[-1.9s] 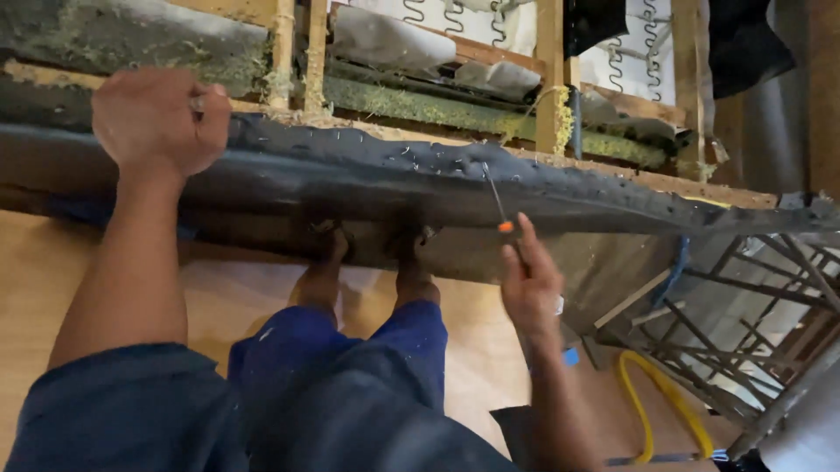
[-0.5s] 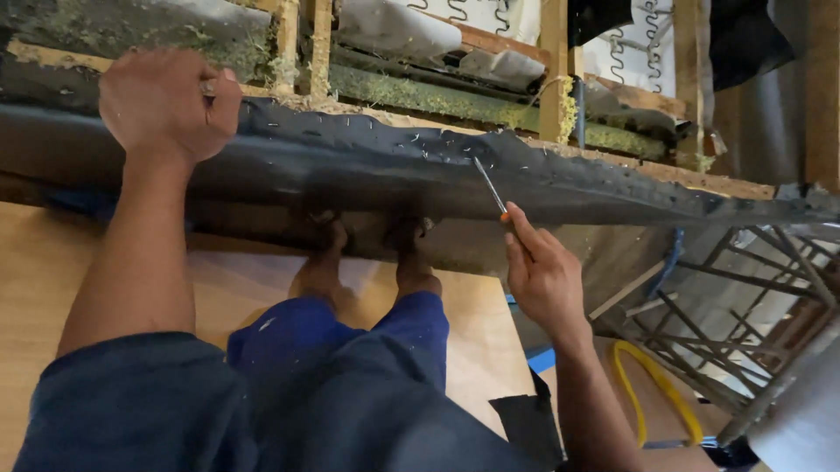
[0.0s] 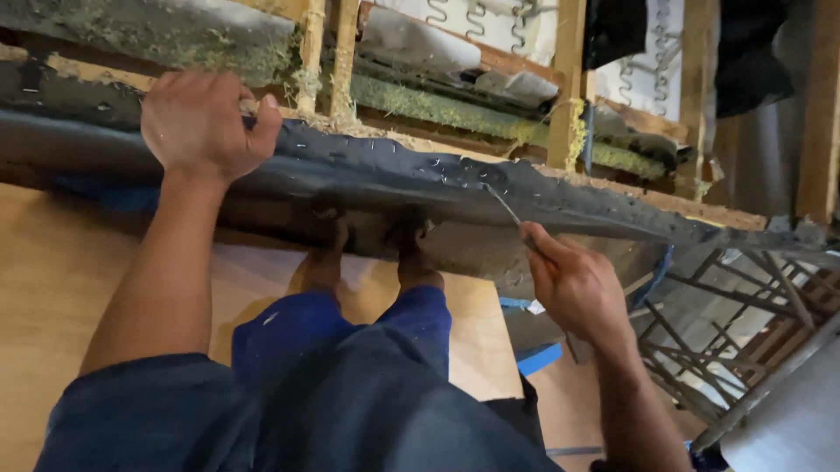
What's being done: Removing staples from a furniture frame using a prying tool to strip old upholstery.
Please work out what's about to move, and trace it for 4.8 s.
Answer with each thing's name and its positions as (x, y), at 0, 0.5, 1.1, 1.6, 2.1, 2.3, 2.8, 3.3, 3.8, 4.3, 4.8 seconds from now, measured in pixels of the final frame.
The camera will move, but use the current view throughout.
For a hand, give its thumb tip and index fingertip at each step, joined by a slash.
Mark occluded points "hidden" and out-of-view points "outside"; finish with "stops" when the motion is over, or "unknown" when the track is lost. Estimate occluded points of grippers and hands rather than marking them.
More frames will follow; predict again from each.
orange and gray staple prying tool: (526, 235) (528, 229) (502, 230) (516, 219) (505, 228) (468, 213) (478, 231) (491, 226) (515, 203) (510, 174) (490, 150)
right hand: (534, 255)/(526, 221) (537, 238)/(527, 241) (504, 247)/(503, 232) (530, 225)/(510, 226) (514, 233)/(501, 232) (484, 228)/(475, 208) (482, 248)/(481, 232) (502, 245)/(499, 218) (519, 214)/(529, 199) (514, 185)/(517, 170) (486, 143)/(517, 142)

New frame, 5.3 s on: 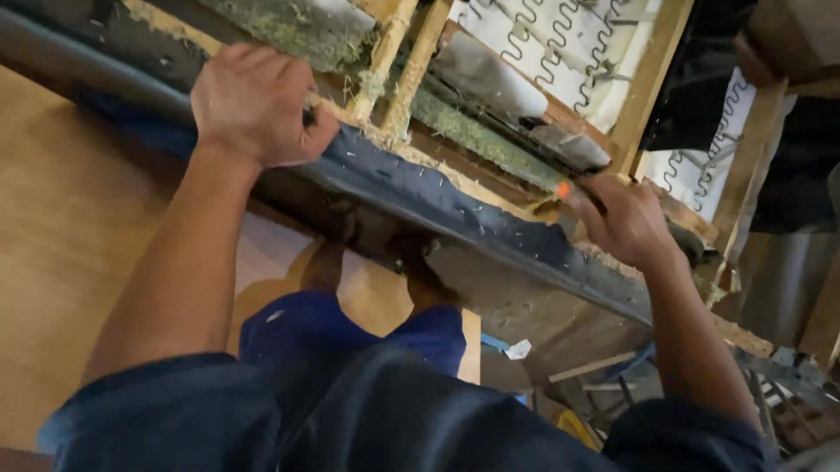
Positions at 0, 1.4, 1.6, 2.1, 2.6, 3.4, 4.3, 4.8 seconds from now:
orange and gray staple prying tool: (564, 191) (502, 272) (438, 283) (488, 248) (487, 237) (438, 242) (458, 226) (452, 231)
right hand: (573, 201)/(576, 199) (507, 275)/(499, 296) (450, 297)/(445, 290) (497, 269)/(502, 240) (489, 256)/(489, 230) (448, 258)/(447, 240) (468, 260)/(462, 215) (459, 260)/(450, 223)

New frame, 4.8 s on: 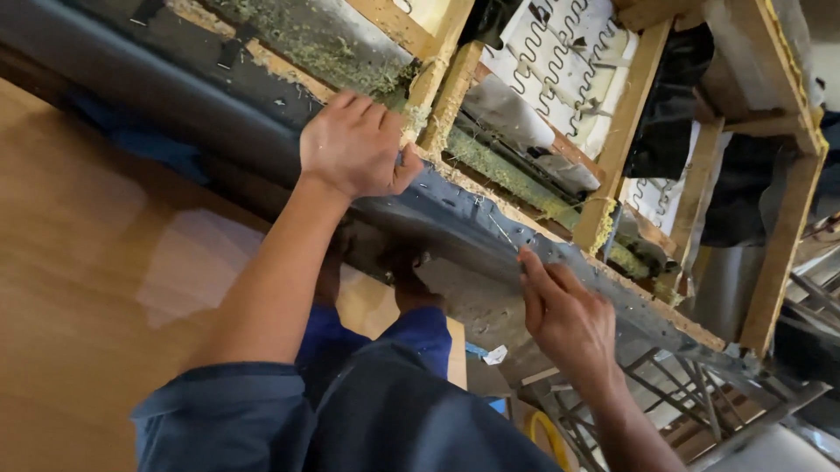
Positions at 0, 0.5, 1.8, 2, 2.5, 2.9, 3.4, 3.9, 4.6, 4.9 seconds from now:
orange and gray staple prying tool: (521, 254) (488, 245) (477, 255) (468, 251) (485, 281) (473, 273) (454, 266) (467, 277) (572, 271) (639, 237)
left hand: (408, 143)/(386, 131) (402, 136)/(381, 133) (408, 131)/(378, 144) (402, 130)/(378, 144) (357, 66)/(314, 103) (347, 66)/(309, 106) (337, 57)/(304, 98) (333, 63)/(301, 100) (347, 59)/(307, 79) (437, 172)/(432, 167)
right hand: (528, 280)/(519, 248) (490, 264)/(500, 247) (482, 269)/(487, 244) (470, 268)/(476, 243) (493, 300)/(492, 265) (476, 289)/(478, 260) (450, 281)/(463, 254) (469, 291)/(471, 261) (558, 276)/(559, 269) (626, 252)/(634, 241)

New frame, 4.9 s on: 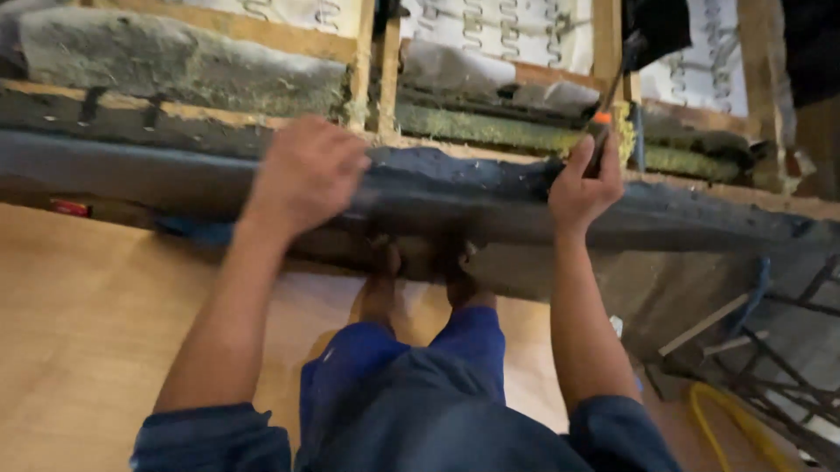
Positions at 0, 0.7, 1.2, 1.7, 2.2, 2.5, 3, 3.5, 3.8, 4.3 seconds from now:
orange and gray staple prying tool: (601, 119) (589, 112) (597, 118) (598, 118) (598, 117) (601, 118) (604, 117) (595, 119) (589, 157) (557, 198)
left hand: (348, 145)/(342, 143) (363, 133)/(370, 133) (484, 194)/(479, 188) (525, 189)/(524, 181) (539, 182)/(523, 186) (552, 279)/(522, 272) (539, 175)/(536, 190) (394, 164)/(363, 129) (409, 294)/(402, 285) (352, 430)/(358, 437)
right hand: (592, 142)/(601, 127) (582, 132)/(598, 128) (587, 137)/(600, 132) (590, 135)/(599, 128) (590, 135)/(602, 128) (593, 133)/(603, 131) (595, 135)/(589, 154) (589, 138)/(583, 163) (602, 164)/(582, 177) (547, 225)/(531, 230)

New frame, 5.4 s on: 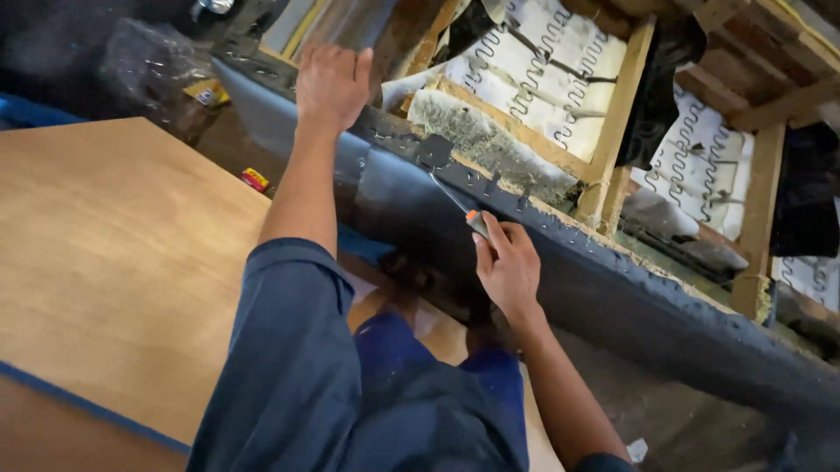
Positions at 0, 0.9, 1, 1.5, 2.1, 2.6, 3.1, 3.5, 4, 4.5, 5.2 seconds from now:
orange and gray staple prying tool: (472, 218) (485, 207) (521, 197) (452, 194) (445, 193) (449, 202) (504, 208) (470, 213) (477, 190) (457, 218) (493, 226)
small square black fabric scrap: (434, 149) (434, 149) (434, 149) (434, 149) (434, 149) (455, 157) (482, 138) stops
left hand: (366, 54)/(353, 79) (295, 41)/(219, 60) (302, 43)/(221, 61) (298, 40)/(217, 60) stops
right hand: (480, 236)/(484, 215) (503, 214)/(481, 218) (507, 204)/(488, 206) (459, 209)/(461, 187) (451, 212)/(454, 193) (459, 209)/(452, 209) (513, 230)/(515, 204) (481, 233)/(481, 206) (488, 209)/(480, 184) (460, 235)/(462, 210) (499, 243)/(500, 219)

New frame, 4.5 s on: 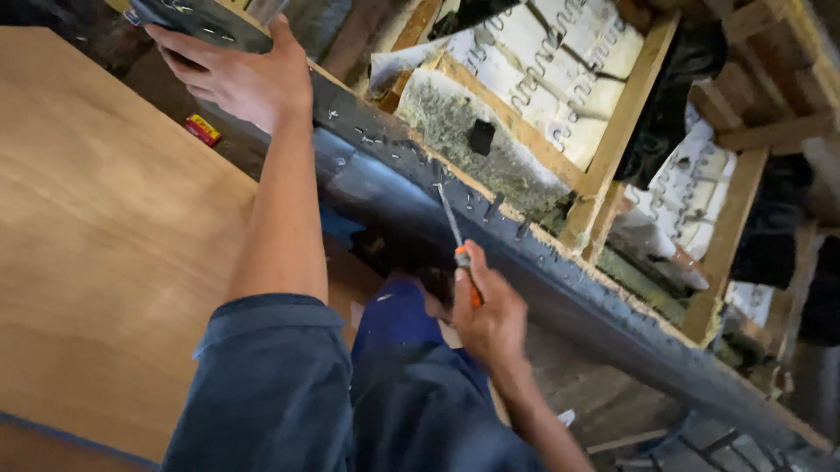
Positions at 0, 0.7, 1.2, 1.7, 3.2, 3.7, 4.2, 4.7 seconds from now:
orange and gray staple prying tool: (462, 253) (502, 264) (515, 262) (467, 262) (763, 296) (567, 298) (561, 282) (517, 299)
left hand: (268, 12)/(147, 33) (265, 11)/(148, 34) (266, 8)/(150, 32) (260, 9)/(149, 32) outside/(135, 19) (241, 8)/(144, 29) (240, 14)/(157, 25) (239, 2)/(144, 26)
right hand: (465, 274)/(468, 243) (510, 287)/(510, 254) (522, 287)/(517, 256) (470, 280)/(475, 257) (692, 326)/(673, 296) (571, 323)/(571, 290) (573, 305)/(564, 272) (515, 317)/(526, 293)

